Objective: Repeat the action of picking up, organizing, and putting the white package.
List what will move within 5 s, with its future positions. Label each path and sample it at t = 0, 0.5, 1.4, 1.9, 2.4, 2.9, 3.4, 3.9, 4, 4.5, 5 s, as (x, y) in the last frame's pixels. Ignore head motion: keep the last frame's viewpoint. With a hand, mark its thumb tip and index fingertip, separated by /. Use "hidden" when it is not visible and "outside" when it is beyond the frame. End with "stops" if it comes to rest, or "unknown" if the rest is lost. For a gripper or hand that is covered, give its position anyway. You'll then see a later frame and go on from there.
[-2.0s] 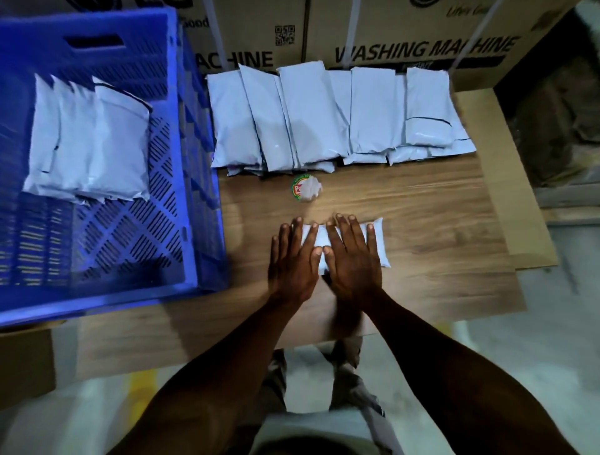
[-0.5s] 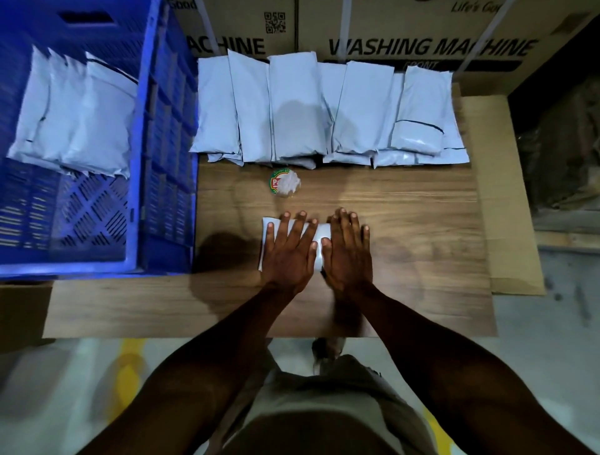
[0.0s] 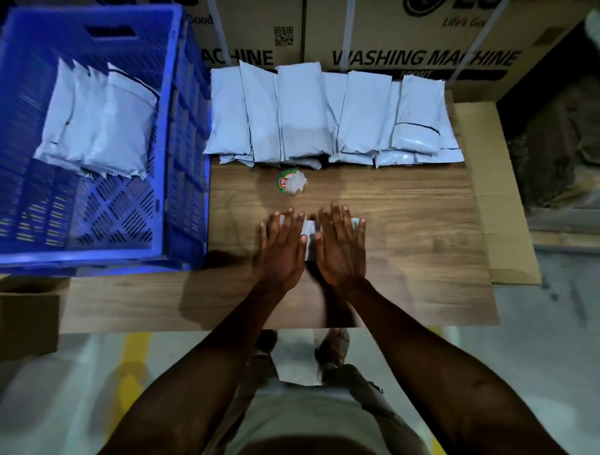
white plastic mailer package: (317, 238) (315, 241) (317, 241) (319, 241) (321, 240) (317, 238) (298, 207) (147, 141) (114, 123) (93, 96) (145, 124)
left hand: (300, 237)/(298, 215) (295, 241)/(292, 221) (318, 236)/(318, 216) (319, 239)/(317, 216) (310, 247)/(305, 221) (303, 257)/(301, 229) (271, 224)/(285, 189) (110, 164)/(136, 119) (78, 143)/(105, 98) (50, 87)/(90, 68) (119, 102)/(147, 101)
right hand: (322, 234)/(326, 213) (310, 241)/(313, 217) (338, 235)/(344, 214) (336, 239)/(341, 218) (326, 254)/(336, 220) (318, 257)/(330, 225) (293, 235)/(325, 202) (148, 184)/(185, 142) (115, 166)/(155, 126) (53, 105)/(115, 102) (127, 118)/(165, 122)

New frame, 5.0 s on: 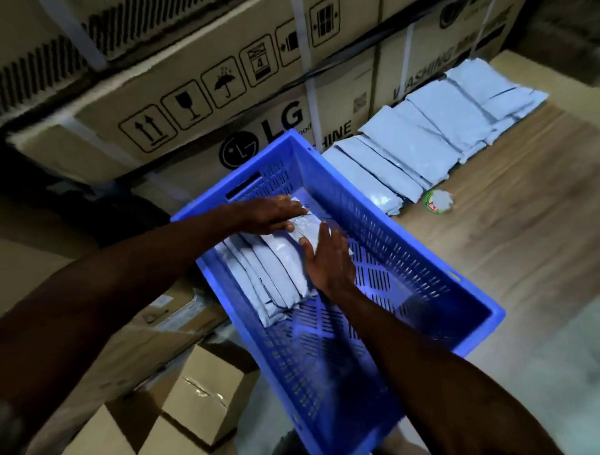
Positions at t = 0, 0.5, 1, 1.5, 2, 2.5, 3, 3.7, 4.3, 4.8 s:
white plastic mailer package: (312, 236) (303, 246) (298, 257) (297, 257) (298, 250) (267, 238) stops
white plastic mailer package: (410, 144) (410, 144) (410, 144) (410, 144) (410, 144) (410, 144) (410, 144) (410, 144) (406, 138) (413, 128)
left hand: (297, 230)/(296, 219) (291, 220)/(303, 210) (292, 229)/(302, 226) (292, 228)/(299, 228) (292, 217)/(295, 216) (327, 221)/(326, 202) (458, 210)/(447, 187) (435, 149)/(419, 137) (392, 154)/(398, 125) (412, 134)/(407, 116)
right hand: (304, 239)/(324, 224) (300, 239)/(315, 227) (297, 252)/(309, 234) (293, 256)/(306, 235) (296, 250)/(307, 228) (353, 244)/(359, 211) (494, 207)/(500, 177) (458, 163)/(455, 142) (413, 162)/(415, 141) (434, 153)/(426, 133)

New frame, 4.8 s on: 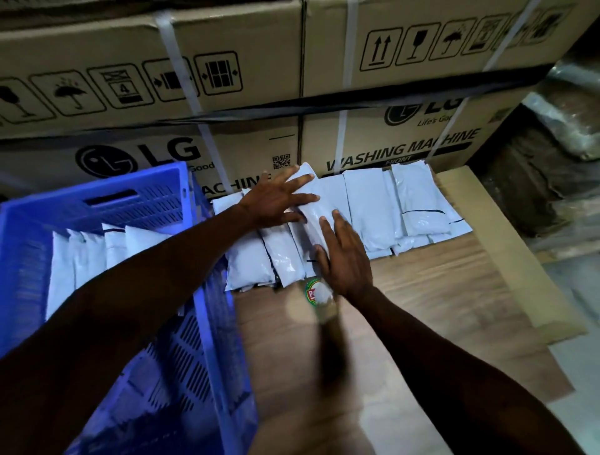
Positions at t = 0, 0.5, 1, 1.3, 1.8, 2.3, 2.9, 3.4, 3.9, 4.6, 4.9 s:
white plastic mailer package: (314, 211) (355, 284) (364, 354) (367, 364) (361, 361) (359, 359) (366, 362) (364, 356) (363, 354) (363, 360) (364, 360)
left hand: (305, 218)/(315, 196) (350, 309)/(337, 275) (372, 387)/(348, 354) (341, 392)/(322, 360) (327, 375)/(316, 346) (327, 375)/(315, 347) (362, 366)/(350, 337) (372, 353)/(361, 327) (370, 352)/(359, 326) (337, 360)/(325, 338) (336, 363)/(326, 338)
right hand: (319, 246)/(325, 221) (386, 303)/(369, 273) (401, 368)/(384, 338) (361, 386)/(349, 351) (341, 373)/(334, 341) (341, 371)/(336, 339) (382, 355)/(376, 323) (386, 349)/(382, 319) (385, 348)/(381, 318) (353, 359)/(348, 330) (352, 360)/(348, 330)

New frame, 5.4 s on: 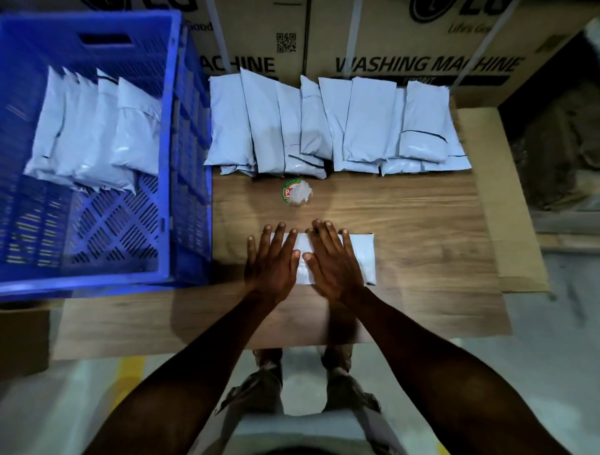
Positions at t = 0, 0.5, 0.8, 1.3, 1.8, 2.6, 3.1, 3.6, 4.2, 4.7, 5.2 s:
white plastic mailer package: (321, 259) (317, 259) (317, 260) (318, 258) (316, 260) (277, 208) (107, 149) (96, 115) (160, 138) (169, 145) (161, 145)
left hand: (294, 253)/(291, 232) (318, 258)/(315, 236) (319, 257)/(315, 235) (320, 257)/(316, 235) (299, 284)/(297, 250) (224, 231)/(244, 181) (12, 149)/(51, 103) (25, 90)/(69, 68) (124, 105)/(159, 103) (145, 108)/(178, 115) (157, 117)/(173, 123)
right hand: (310, 253)/(313, 229) (336, 253)/(342, 230) (335, 254)/(341, 231) (335, 256)/(341, 229) (324, 286)/(329, 250) (276, 256)/(295, 204) (68, 201)/(110, 158) (33, 128)/(94, 122) (130, 133)/(167, 141) (136, 139)/(172, 140) (132, 146)/(164, 140)

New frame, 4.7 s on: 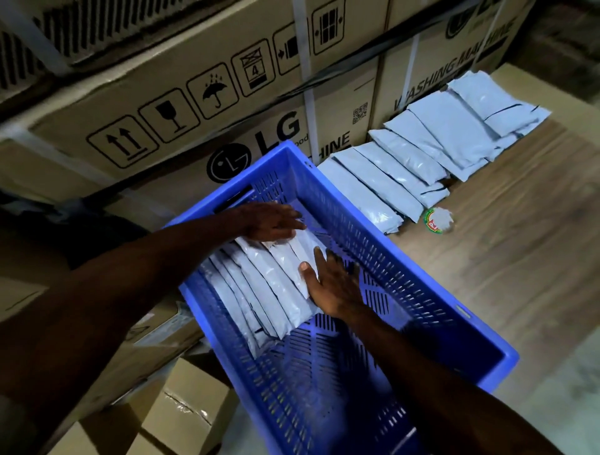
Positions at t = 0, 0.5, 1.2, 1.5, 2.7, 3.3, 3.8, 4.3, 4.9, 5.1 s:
white plastic mailer package: (308, 253) (297, 258) (294, 264) (297, 257) (283, 250) stops
white plastic mailer package: (452, 129) (452, 129) (452, 129) (452, 129) (452, 129) (452, 129) (446, 122) (455, 125) (525, 230) (523, 250)
left hand: (294, 233)/(303, 224) (294, 236)/(298, 233) (286, 242)/(292, 237) (290, 237)/(294, 232) (598, 248)/(559, 219) (486, 144)/(474, 129) (447, 127)/(449, 114) (465, 118)/(449, 124) (532, 233)/(515, 232) (527, 254)/(515, 251)
right hand: (306, 264)/(317, 246) (302, 272)/(309, 251) (295, 279)/(302, 255) (297, 276)/(305, 250) outside (510, 150)/(503, 129) (449, 149)/(454, 130) (476, 146)/(470, 127) (560, 228)/(523, 220) (557, 248)/(521, 238)

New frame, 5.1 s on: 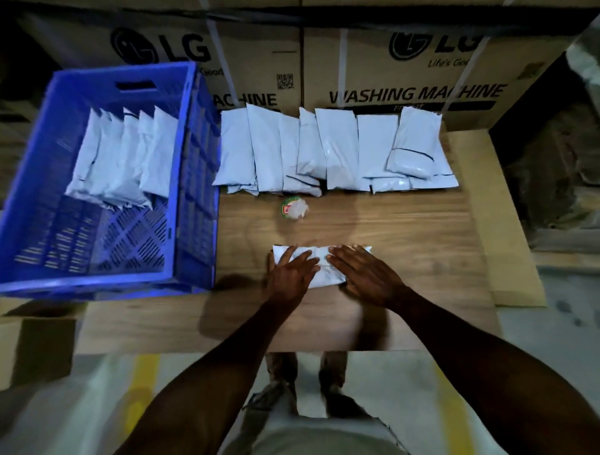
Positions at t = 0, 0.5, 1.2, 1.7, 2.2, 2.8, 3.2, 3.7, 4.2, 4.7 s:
left hand: (317, 268)/(317, 262) (293, 262)/(297, 247) (290, 267)/(289, 244) (288, 267)/(287, 245) (320, 262)/(317, 240) (303, 261)/(300, 241) (294, 262)/(292, 242) (301, 260)/(299, 239) (323, 268)/(317, 243) (311, 282)/(313, 259)
right hand: (347, 281)/(333, 259) (318, 274)/(313, 248) (308, 275)/(304, 247) (310, 269)/(310, 241) (341, 265)/(345, 242) (325, 261)/(327, 237) (313, 266)/(313, 244) (324, 260)/(327, 236) (331, 271)/(340, 245) (332, 278)/(342, 249)

